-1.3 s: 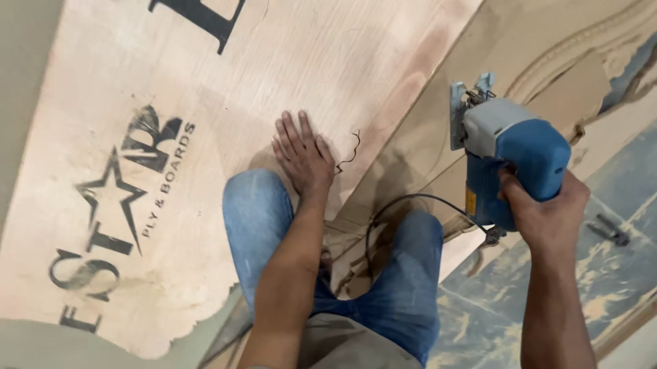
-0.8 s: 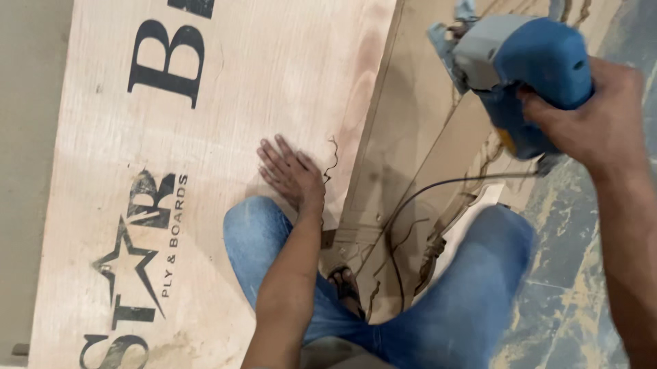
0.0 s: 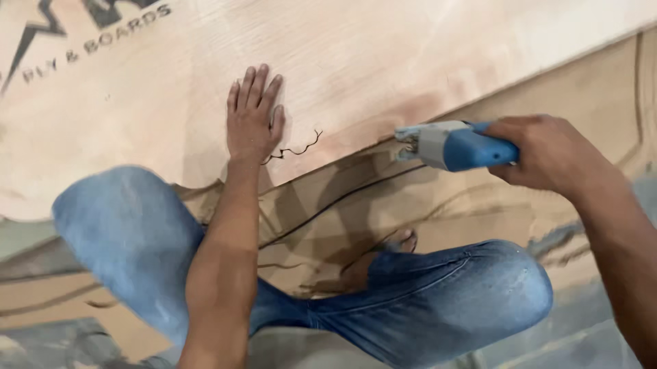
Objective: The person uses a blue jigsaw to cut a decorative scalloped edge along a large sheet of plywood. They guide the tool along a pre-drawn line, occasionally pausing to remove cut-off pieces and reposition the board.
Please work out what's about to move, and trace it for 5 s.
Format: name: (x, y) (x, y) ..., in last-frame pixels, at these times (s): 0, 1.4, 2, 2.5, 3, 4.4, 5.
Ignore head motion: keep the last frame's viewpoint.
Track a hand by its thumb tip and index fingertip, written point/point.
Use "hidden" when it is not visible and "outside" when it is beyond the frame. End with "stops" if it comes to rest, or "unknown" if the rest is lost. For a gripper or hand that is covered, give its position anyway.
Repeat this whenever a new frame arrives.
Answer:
blue and grey jigsaw: (460, 147) (465, 127) (459, 125) (457, 127) (456, 130) (448, 130) (445, 130)
left hand: (277, 110)/(275, 79) (347, 108)/(326, 78) (348, 111)/(327, 81) (401, 155)/(394, 106) (395, 154)/(390, 113) (387, 155)/(385, 116) (383, 156)/(382, 118)
right hand: (494, 167)/(485, 136) (489, 141)/(476, 116) (481, 141)/(477, 119) (478, 142)/(476, 123) (480, 142)/(472, 123) (470, 142)/(464, 120) (468, 144)/(461, 121)

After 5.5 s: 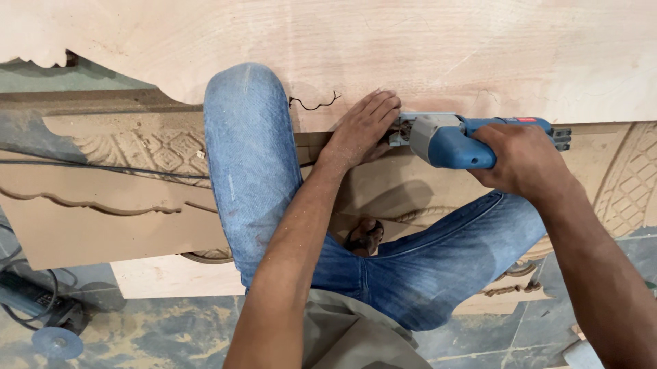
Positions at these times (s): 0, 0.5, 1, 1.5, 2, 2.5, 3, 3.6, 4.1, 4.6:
blue and grey jigsaw: (457, 141) (453, 141) (447, 141) (443, 141) (448, 142) (441, 145) (438, 145) (435, 144) (432, 145) (429, 145)
left hand: (384, 144)/(398, 107) (383, 145)/(396, 106) (378, 146)/(389, 108) (374, 146)/(387, 108) (377, 145)/(391, 109) (368, 140)/(390, 107) (366, 131)/(387, 108) (367, 129)/(384, 106) stops
right hand: (472, 164)/(476, 140) (469, 163)/(472, 139) (461, 161)/(465, 141) (458, 165)/(463, 144) (462, 163)/(467, 142) (458, 167)/(463, 151) (453, 168)/(452, 138) (450, 168)/(453, 140) (447, 167)/(451, 149) (443, 169)/(446, 145)

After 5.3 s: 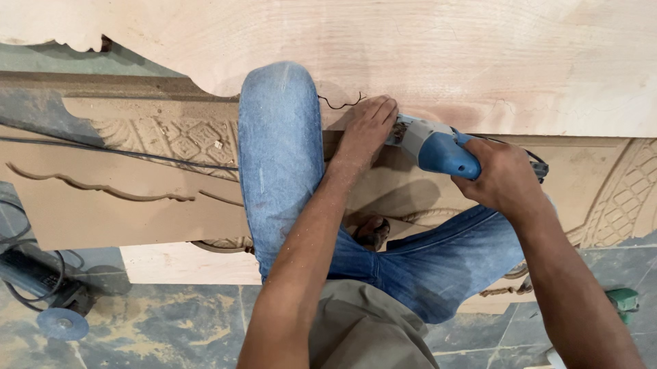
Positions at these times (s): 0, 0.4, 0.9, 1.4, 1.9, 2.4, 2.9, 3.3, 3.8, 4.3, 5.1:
blue and grey jigsaw: (443, 150) (441, 151) (441, 153) (436, 155) (433, 153) (431, 152) (428, 153) (427, 152) (425, 152) (424, 151) (419, 151)
left hand: (383, 129)/(396, 108) (342, 95)/(352, 41) (334, 91)/(355, 41) (332, 98)/(354, 45) (336, 97)/(356, 44) (339, 97)/(356, 47) (340, 98)/(356, 47) (344, 98)/(357, 47) (348, 100)/(359, 51) (351, 102)/(359, 48) (362, 118)/(359, 50)
right hand: (456, 173)/(461, 151) (454, 178)/(457, 145) (455, 183)/(459, 160) (449, 183)/(454, 157) (446, 183)/(456, 165) (446, 179)/(453, 163) (442, 181)/(452, 164) (440, 181)/(451, 167) (439, 181)/(449, 167) (437, 181)/(448, 168) (434, 180)/(442, 165)

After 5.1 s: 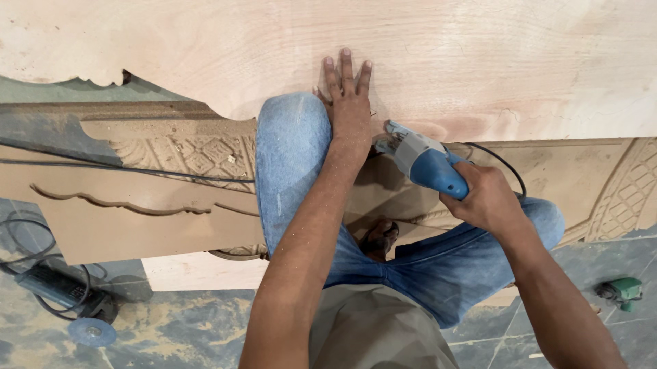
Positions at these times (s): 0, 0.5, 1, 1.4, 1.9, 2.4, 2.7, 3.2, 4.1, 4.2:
blue and grey jigsaw: (429, 165) (425, 166) (422, 166) (420, 165) (418, 166) (415, 166) (412, 166) (409, 166) stops
left hand: (371, 129)/(366, 64) (364, 120)/(367, 61) (357, 118)/(367, 64) (373, 119)/(367, 65) (373, 124)/(365, 66) (371, 119)/(366, 65) (365, 123)/(366, 67) (360, 119)/(366, 66) stops
right hand: (444, 193)/(451, 178) (440, 193)/(446, 176) (439, 193)/(446, 174) (436, 193)/(441, 173) (431, 193)/(438, 178) (428, 195)/(439, 187) (422, 195)/(434, 191) (417, 198)/(429, 195) (408, 196)/(419, 191) (407, 196)/(418, 192)

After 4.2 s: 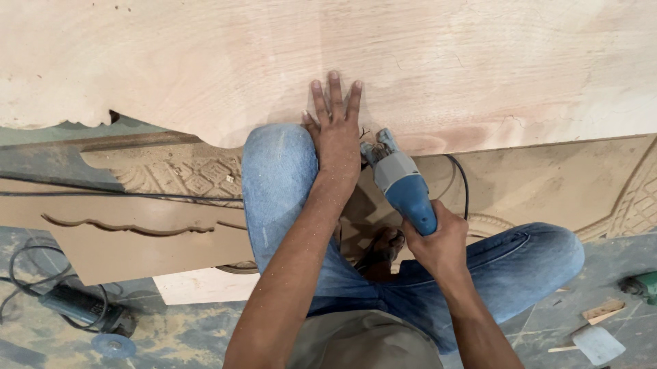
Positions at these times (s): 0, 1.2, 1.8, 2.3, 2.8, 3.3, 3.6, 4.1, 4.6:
right hand: (405, 216)/(418, 211) (410, 213)/(422, 211) (406, 214)/(418, 213) (399, 215)/(412, 211) (398, 213)/(410, 212) (396, 213)/(409, 216) stops

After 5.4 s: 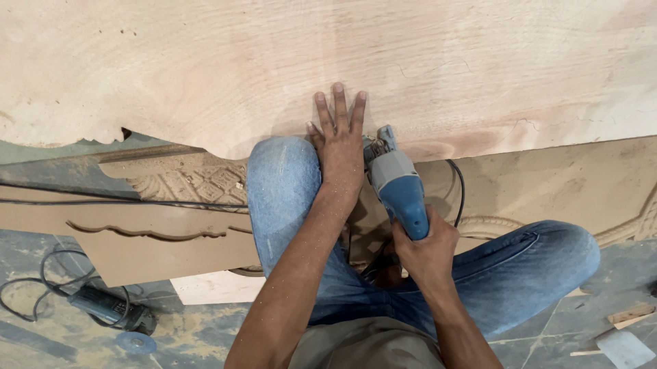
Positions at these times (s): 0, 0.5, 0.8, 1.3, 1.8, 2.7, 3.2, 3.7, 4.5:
blue and grey jigsaw: (397, 183) (397, 182) (395, 183) (397, 182) (399, 182) (405, 180) (405, 177) (409, 173) (412, 169)
left hand: (349, 146)/(359, 92) (349, 145)/(358, 93) (348, 142)/(359, 91) (346, 140)/(358, 89) (350, 142)/(356, 93) (352, 142)/(352, 92) (353, 139)/(354, 88) (357, 137)/(357, 87) (365, 144)/(358, 89)
right hand: (396, 216)/(406, 216) (393, 215)/(404, 216) (393, 216)/(405, 218) (394, 216)/(409, 217) (397, 216)/(412, 204) (412, 215)/(428, 211) (412, 212)/(426, 210) (423, 207)/(438, 203) (432, 199)/(442, 189)

